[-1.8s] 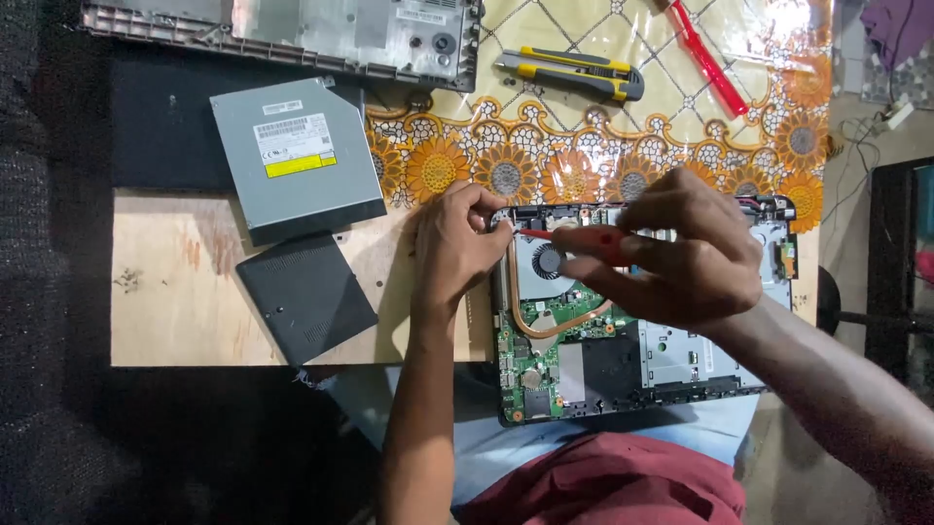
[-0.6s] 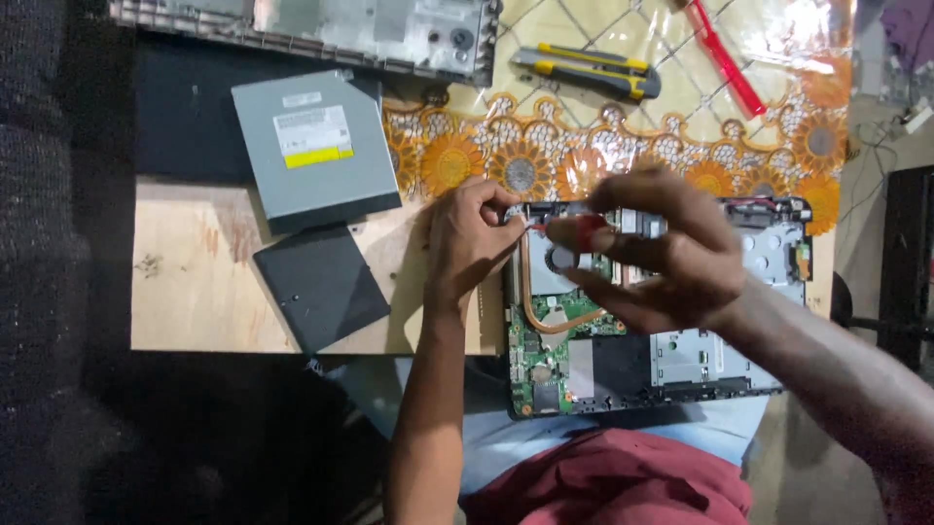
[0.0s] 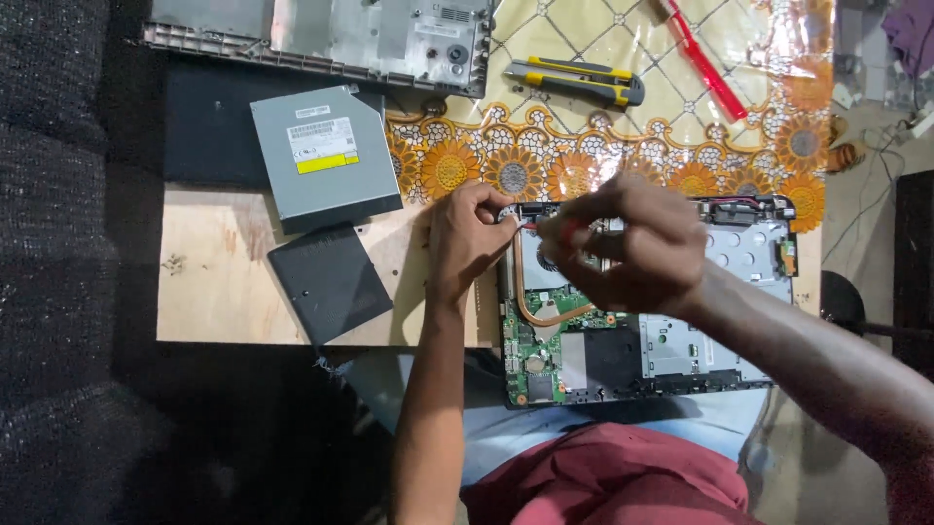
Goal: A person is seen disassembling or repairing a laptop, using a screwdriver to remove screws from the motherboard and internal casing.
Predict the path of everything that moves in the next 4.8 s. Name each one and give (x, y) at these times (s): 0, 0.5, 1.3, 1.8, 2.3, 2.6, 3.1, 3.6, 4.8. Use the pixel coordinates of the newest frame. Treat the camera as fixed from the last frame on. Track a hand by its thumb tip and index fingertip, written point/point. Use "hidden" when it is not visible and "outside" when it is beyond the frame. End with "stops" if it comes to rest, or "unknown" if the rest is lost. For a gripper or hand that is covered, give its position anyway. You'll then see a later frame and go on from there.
red and olive-handled screwdriver: (555, 229) (678, 259) (635, 293) (635, 292) (630, 298) (611, 305) (624, 320) (648, 355) (635, 350)
tiny dark screw: hidden hidden hidden hidden hidden hidden (484, 324) (500, 343) (506, 332)
left hand: (510, 221)/(507, 206) (397, 293)/(404, 277) (429, 288)/(429, 274) (421, 274)/(426, 259) (448, 301)/(450, 294) (447, 301)/(449, 295) (470, 322)/(479, 323) (497, 348)/(485, 342) (502, 337)/(490, 329)
right hand: (559, 233)/(578, 251) (754, 271)/(818, 285) (708, 302)/(743, 285) (708, 304)/(744, 287) (703, 311)/(736, 294) (678, 321)/(716, 299) (703, 342)/(747, 321) (737, 388)/(794, 368) (708, 388)/(760, 366)

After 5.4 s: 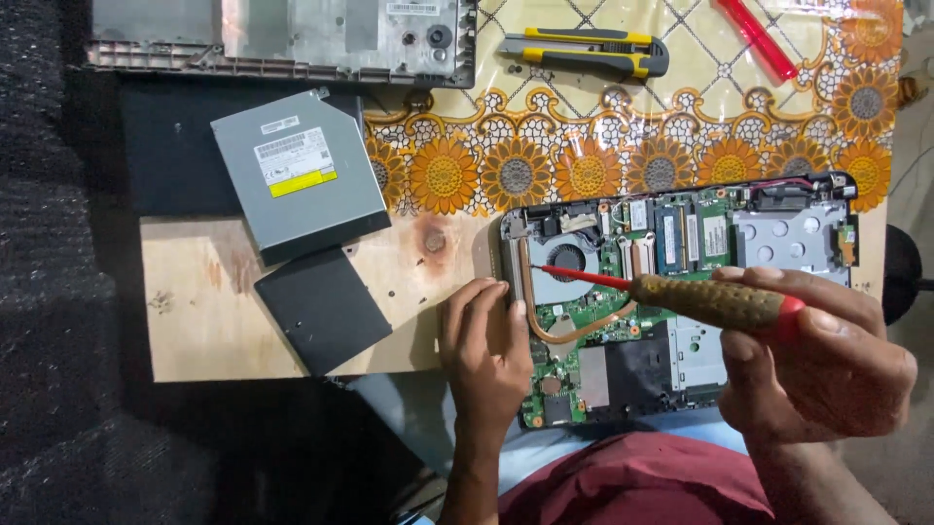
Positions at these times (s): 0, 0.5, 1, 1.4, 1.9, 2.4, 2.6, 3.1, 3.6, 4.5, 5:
red and olive-handled screwdriver: (664, 293) (611, 241) (601, 240) (596, 240) (583, 254) (577, 250) (557, 251) (579, 291) (603, 404) (558, 231) (541, 229)
tiny dark screw: (531, 265) (509, 216) (499, 216) (497, 218) (497, 222) (492, 218) (489, 214) (506, 224) (526, 303) (483, 208) (468, 223)
left hand: (514, 304)/(506, 285) (522, 266)/(505, 251) (521, 270)/(506, 251) (521, 265)/(505, 252) (521, 269)/(505, 252) (522, 271)/(506, 254) (523, 272)/(506, 253) (521, 269)/(504, 251) (521, 246)/(504, 237) (522, 268)/(505, 249) (517, 269)/(505, 253)
right hand: (740, 336)/(822, 323) (671, 283)/(720, 260) (659, 277)/(703, 249) (651, 277)/(696, 250) (645, 310)/(664, 277) (631, 297)/(644, 259) (583, 314)/(621, 264) (649, 346)/(667, 320) (672, 396)/(663, 400) (586, 267)/(627, 239) (583, 267)/(626, 246)

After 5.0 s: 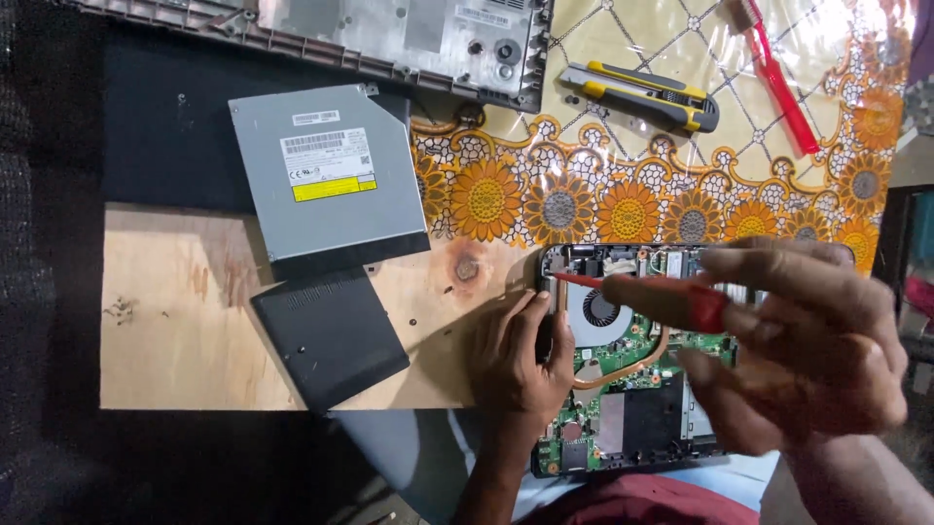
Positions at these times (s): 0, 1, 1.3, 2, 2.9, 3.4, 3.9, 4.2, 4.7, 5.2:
red and olive-handled screwdriver: (636, 293) (639, 309) (644, 310) (645, 309) (637, 317) (633, 330) (633, 330) (628, 318) (635, 301) (646, 295)
tiny dark screw: (547, 274) (547, 283) (549, 286) (552, 281) (552, 285) (552, 290) (556, 292) (554, 287) (551, 276) (547, 275)
right hand: (686, 342)/(747, 330) (702, 376)/(755, 350) (669, 355)/(728, 359) (677, 358)/(745, 356) (682, 355)/(735, 373) (638, 386)/(734, 388) (669, 409)/(719, 381) (665, 351)/(718, 360) (684, 316)/(670, 281) (654, 277)/(747, 294)

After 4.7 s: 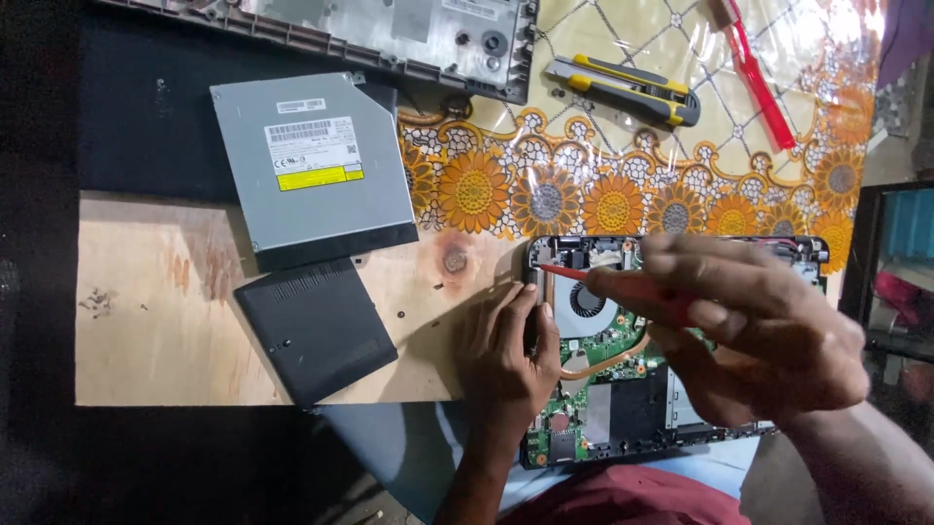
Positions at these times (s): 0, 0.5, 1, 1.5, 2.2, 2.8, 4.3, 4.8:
red and olive-handled screwdriver: (619, 287) (630, 282) (616, 291) (650, 287) (648, 279) (653, 259) (654, 264) (670, 271)
right hand: (666, 302)/(652, 267) (638, 264)/(727, 279) (662, 310)/(621, 266) (707, 311)/(732, 286) (720, 288)/(748, 242) (572, 268)/(582, 250) (562, 273)/(576, 251) (580, 273)/(590, 259)

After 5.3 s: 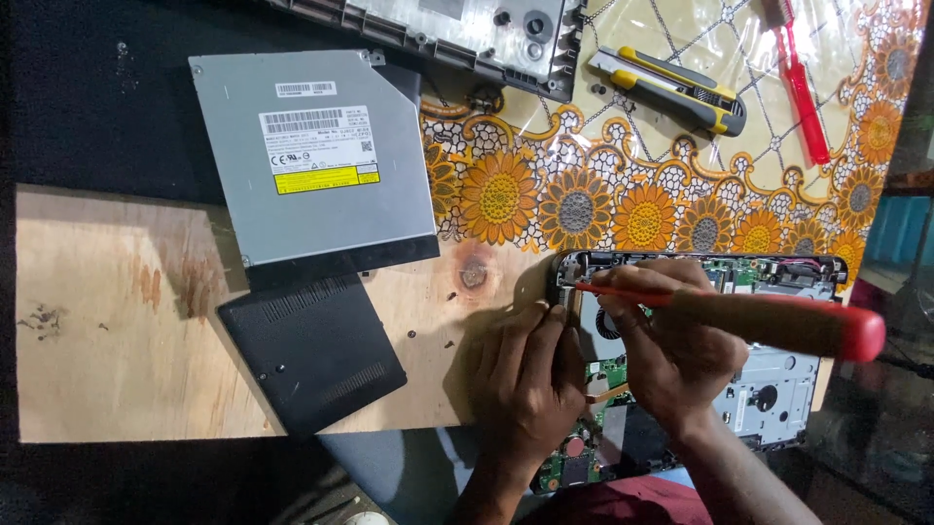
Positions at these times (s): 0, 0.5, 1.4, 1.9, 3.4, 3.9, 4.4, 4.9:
red and olive-handled screwdriver: (718, 311) (698, 300) (713, 295) (726, 323) (544, 273) (624, 268) (777, 272) (740, 282)
left hand: (573, 329)/(564, 311) (578, 326)/(563, 312) (580, 331)/(567, 313) (576, 332)/(564, 313) (574, 341)/(568, 328) (572, 340)/(575, 330) (579, 336)/(574, 322) (580, 330)/(575, 319)
right hand: (610, 293)/(623, 275) (605, 295)/(614, 284) (609, 291)/(621, 275) (621, 310)/(642, 299) (572, 282)/(590, 293) (626, 282)/(615, 281) (720, 309)/(730, 289) (693, 282)/(697, 277)

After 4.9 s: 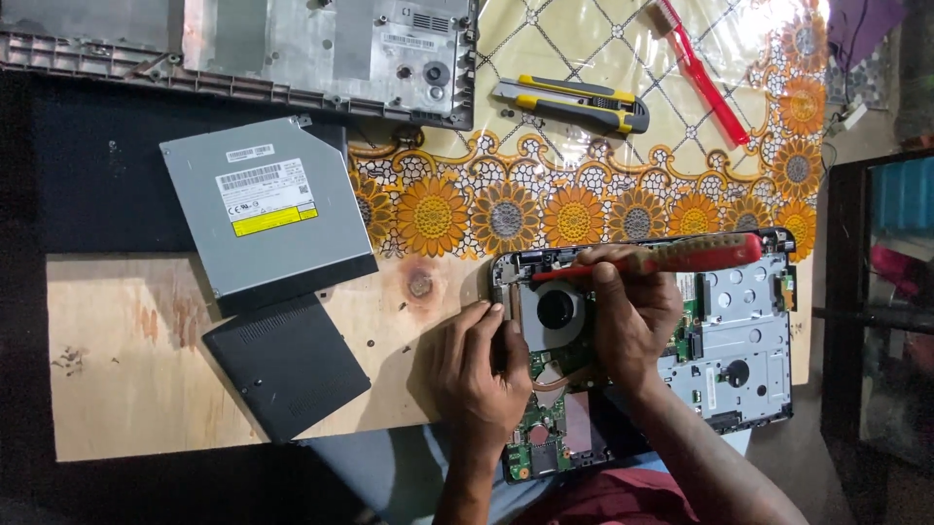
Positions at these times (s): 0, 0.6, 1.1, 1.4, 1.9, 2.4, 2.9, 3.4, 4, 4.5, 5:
red and olive-handled screwdriver: (642, 261) (644, 262) (695, 272) (744, 294) (788, 333) (734, 360) (691, 309) (689, 296) (708, 348) (703, 326) (683, 315)
left hand: (509, 322)/(503, 312) (509, 323)/(502, 311) (512, 329)/(503, 309) (483, 313)/(475, 299) (645, 347)/(645, 309) (585, 389)/(586, 369) (563, 407)/(551, 387) (553, 398)/(557, 396) (616, 399)/(596, 389) (599, 388)/(589, 382) (585, 396)/(581, 385)
right hand: (603, 267)/(607, 262) (605, 267)/(608, 265) (657, 275)/(657, 268) (708, 295)/(705, 283) (747, 335)/(745, 324) (688, 362)/(696, 354) (658, 327)/(659, 323) (657, 316)/(653, 312) (680, 367)/(672, 365) (665, 345)/(671, 335) (640, 334)/(646, 311)

